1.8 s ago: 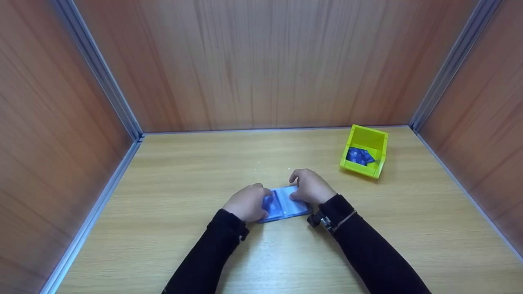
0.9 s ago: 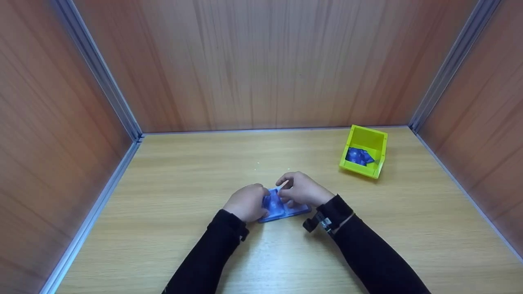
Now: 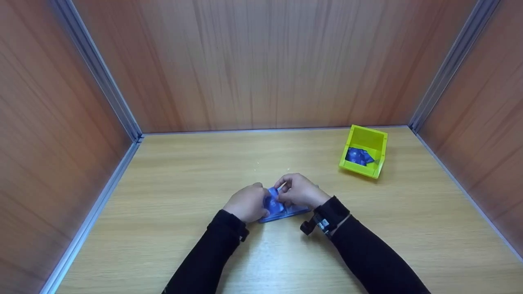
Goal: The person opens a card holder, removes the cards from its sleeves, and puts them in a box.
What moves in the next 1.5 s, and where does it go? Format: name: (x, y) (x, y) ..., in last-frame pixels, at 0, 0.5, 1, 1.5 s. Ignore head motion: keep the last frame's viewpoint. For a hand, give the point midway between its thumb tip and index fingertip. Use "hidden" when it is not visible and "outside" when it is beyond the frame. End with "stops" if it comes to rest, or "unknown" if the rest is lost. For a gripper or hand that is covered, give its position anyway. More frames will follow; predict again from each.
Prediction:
blue card: (273, 203) (274, 202) (279, 197) (291, 186)
right hand: (273, 196) (275, 196) (280, 189) (292, 179)

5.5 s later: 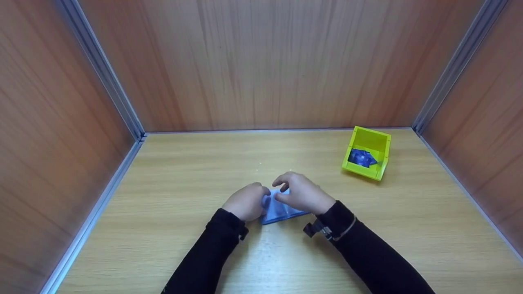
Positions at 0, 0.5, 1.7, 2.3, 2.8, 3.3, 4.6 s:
right hand: (271, 192) (264, 205) (271, 187) (291, 188) (288, 186) (277, 191) (278, 195)

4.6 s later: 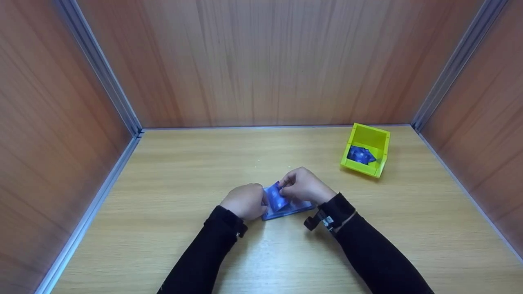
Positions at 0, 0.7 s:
blue card: (277, 197) (295, 177)
right hand: (277, 192) (296, 171)

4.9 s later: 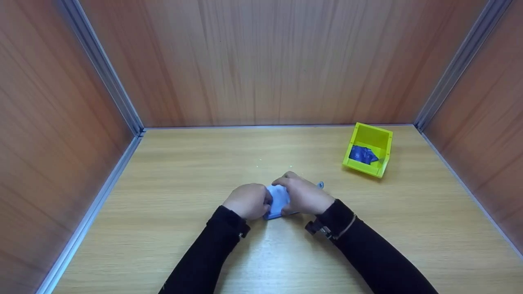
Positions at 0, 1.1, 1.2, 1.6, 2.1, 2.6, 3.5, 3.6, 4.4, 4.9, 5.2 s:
right hand: (274, 200) (271, 196) (271, 195) (272, 197) (272, 191) (290, 180) (295, 180) (292, 179) (274, 192) stops

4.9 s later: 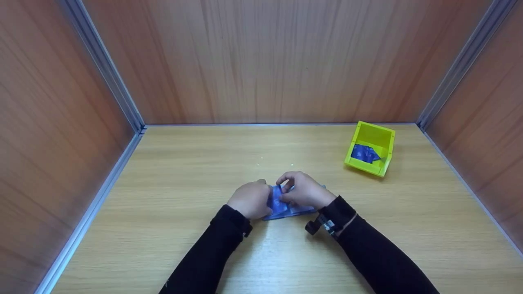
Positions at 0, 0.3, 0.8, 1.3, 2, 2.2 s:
blue card: (278, 201) (278, 201) (282, 199) (289, 193) (298, 183) (301, 179)
right hand: (275, 194) (276, 193) (280, 191) (288, 186) (298, 176) (301, 172)

